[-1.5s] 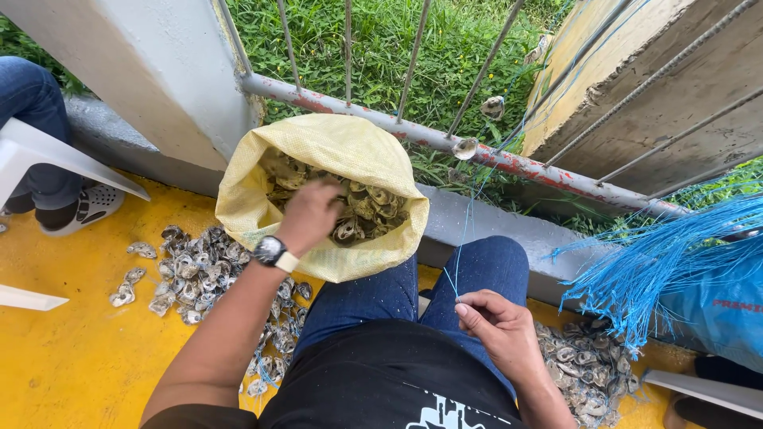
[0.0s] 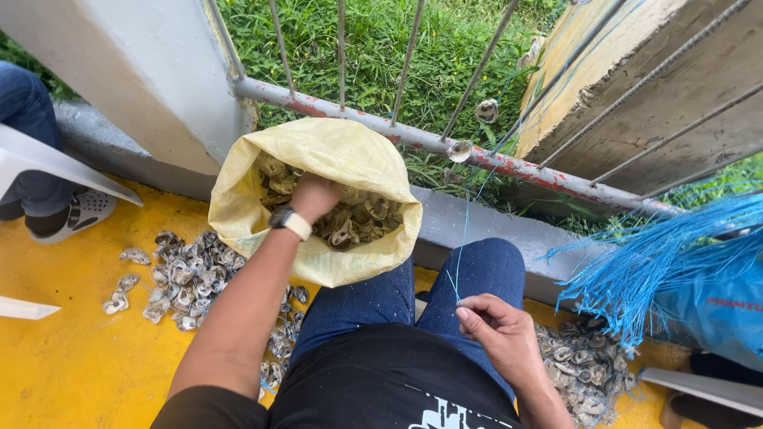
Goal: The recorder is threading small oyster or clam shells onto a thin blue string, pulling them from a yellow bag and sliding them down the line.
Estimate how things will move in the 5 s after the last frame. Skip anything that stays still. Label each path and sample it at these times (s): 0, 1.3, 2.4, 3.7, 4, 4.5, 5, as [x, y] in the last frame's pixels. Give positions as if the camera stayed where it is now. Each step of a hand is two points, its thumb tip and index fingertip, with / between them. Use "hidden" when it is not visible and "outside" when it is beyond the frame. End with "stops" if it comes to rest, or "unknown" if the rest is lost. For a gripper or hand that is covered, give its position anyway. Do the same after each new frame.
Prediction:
thin blue string: [460, 256] [449, 240] [437, 252] [473, 296] [494, 282] [499, 267] [542, 108]
long oyster shell: hidden [400, 250] [416, 279] hidden hidden [516, 109] [522, 113]
left hand: [349, 179]/[343, 176] [390, 252]/[394, 247] [402, 267]/[416, 266] [454, 240]/[457, 230] [483, 173]/[483, 173] [513, 98]/[520, 91] [522, 94]/[529, 86]
right hand: [461, 311]/[458, 307] [425, 285]/[426, 277] [432, 290]/[429, 280] [539, 352]/[517, 343] [511, 357]/[501, 351] [488, 371]/[486, 373] [545, 294]/[542, 289]

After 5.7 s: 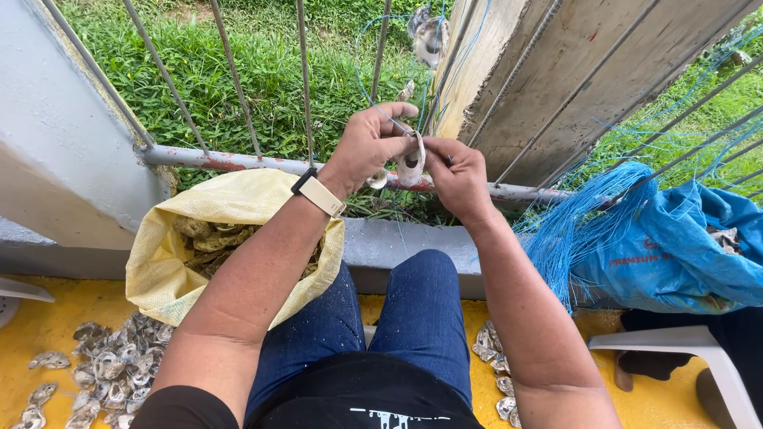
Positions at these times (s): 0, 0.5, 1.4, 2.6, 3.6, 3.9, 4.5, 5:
thin blue string: [420, 129] [420, 129] [381, 153] [443, 136] [404, 235] [407, 241] [437, 238] [436, 253]
long oyster shell: [410, 161] [415, 162] hidden [418, 163] [417, 148] [418, 142] [421, 127] [421, 127]
left hand: [415, 143]/[417, 120] [416, 146]/[416, 133] [403, 136]/[404, 124] [414, 142]/[416, 129] [414, 129]/[409, 129] [413, 106]/[406, 107] [307, 212]/[309, 200] [269, 235]/[269, 233]
right hand: [421, 154]/[417, 145] [430, 129]/[425, 127] [392, 147]/[411, 164] [431, 125]/[429, 118] [396, 286]/[394, 286] [410, 300]/[410, 298] [457, 287]/[448, 278] [437, 307]/[440, 306]

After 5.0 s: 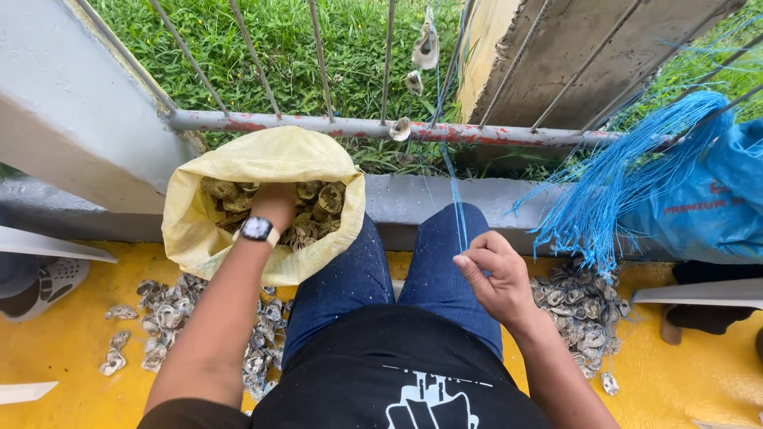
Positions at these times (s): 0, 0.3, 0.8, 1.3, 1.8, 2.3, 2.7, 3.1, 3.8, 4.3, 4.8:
thin blue string: [457, 203] [446, 212] [449, 209] [446, 210] [447, 209] [450, 207] [452, 209] [437, 204] [442, 207] [419, 207] [423, 204]
round oyster shell: hidden hidden hidden hidden hidden hidden [270, 197] [337, 224] [371, 234] [413, 275] [422, 266]
left hand: [286, 195]/[286, 194] [293, 180]/[291, 173] [296, 172]/[295, 160] [256, 200]/[256, 194] [279, 182]/[280, 172] [305, 161]/[298, 139] [266, 188]/[262, 190] [320, 226]/[322, 222] [367, 244]/[385, 226] [416, 263]/[414, 238] [422, 253]/[426, 230]
right hand: [458, 259]/[461, 259] [448, 270]/[445, 258] [445, 274]/[442, 265] [448, 270]/[446, 261] [445, 274]/[444, 264] [447, 271]/[445, 262] [448, 268]/[447, 260] [430, 268]/[427, 256] [432, 270]/[429, 259] [432, 269]/[423, 247] [432, 277]/[430, 266]

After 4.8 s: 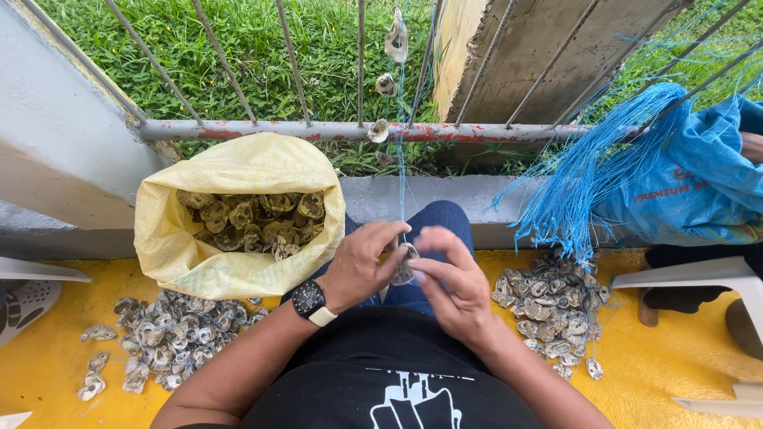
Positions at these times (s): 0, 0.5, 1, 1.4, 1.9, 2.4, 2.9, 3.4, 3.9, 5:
thin blue string: [402, 203] [407, 245] [403, 246] [399, 252] [401, 251] [415, 151] [417, 136] [411, 231] [427, 219] [415, 184]
round oyster shell: [404, 265] [397, 221] [393, 191] [392, 177] [393, 176] [403, 194] [404, 201] [406, 182] [387, 137] [390, 133]
left hand: [403, 252]/[406, 228] [392, 215]/[398, 204] [388, 189]/[393, 172] [385, 177]/[393, 159] [383, 176]/[394, 157] [402, 177]/[401, 159] [400, 181]/[404, 171] [400, 168]/[398, 154] [386, 153]/[377, 124] [282, 174]/[281, 151]
right hand: [414, 275]/[410, 264] [418, 285]/[415, 281] [416, 293]/[414, 291] [406, 313]/[405, 314] [409, 321]/[408, 325] [438, 160]/[434, 154] [409, 156]/[424, 125] [413, 283]/[414, 280] [433, 265]/[435, 261] [435, 232]/[434, 228]

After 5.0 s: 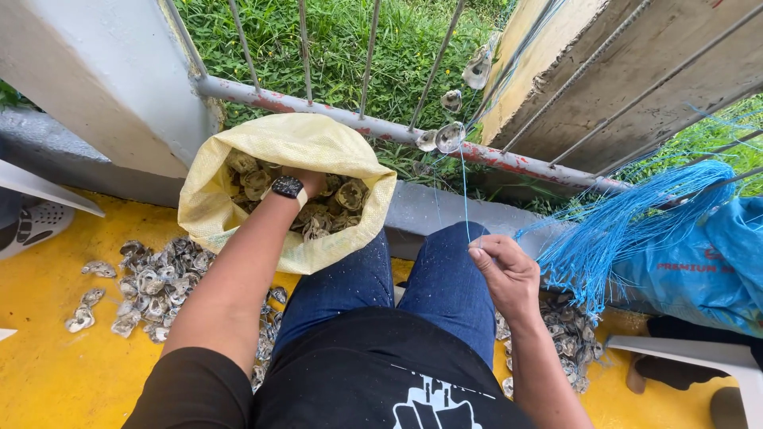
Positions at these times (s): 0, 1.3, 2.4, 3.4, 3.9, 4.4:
thin blue string: [465, 200] [465, 213] [467, 217] [460, 206] [437, 271] [431, 269]
oval white oyster shell: hidden [315, 197] [386, 251] [434, 291] [423, 256] [427, 248]
left hand: [326, 158]/[331, 136] [300, 181]/[304, 181] [389, 241]/[404, 229] [432, 268]/[434, 238] [424, 240]/[433, 233] [423, 237]/[431, 230]
right hand: [473, 252]/[472, 248] [454, 266]/[453, 257] [435, 273]/[432, 264] [435, 260]/[434, 252] [448, 274]/[446, 272] [429, 286]/[429, 289]

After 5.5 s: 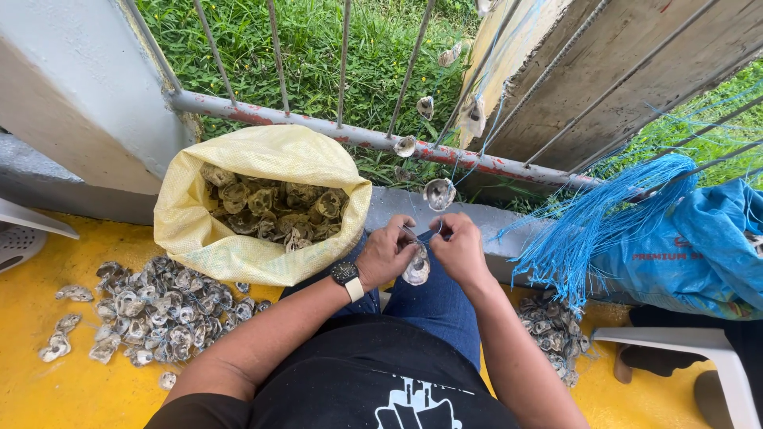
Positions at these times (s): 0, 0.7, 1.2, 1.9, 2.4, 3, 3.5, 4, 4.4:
thin blue string: [424, 235] [424, 228] [415, 213] [438, 237] [427, 212] [408, 219] [445, 216] [415, 213] [428, 216]
oval white oyster shell: [416, 265] [410, 257] [392, 246] [410, 245] stops
large rough oyster shell: hidden hidden hidden hidden [277, 201] [382, 245] [400, 253] [379, 259] hidden
left hand: [416, 247]/[411, 224] [420, 254]/[427, 246] [409, 250]/[407, 230] [300, 171]/[299, 154] [264, 202]/[262, 202] [354, 239]/[361, 234] [378, 269]/[375, 248] [364, 258]/[362, 240] [285, 196]/[284, 180]
right hand: [432, 237]/[434, 229] [414, 290]/[416, 289] [416, 292]/[415, 287] [455, 272]/[452, 259] [426, 271]/[425, 263] [405, 277]/[403, 268] [435, 273]/[433, 264] [402, 281]/[400, 274] [428, 270]/[425, 264]

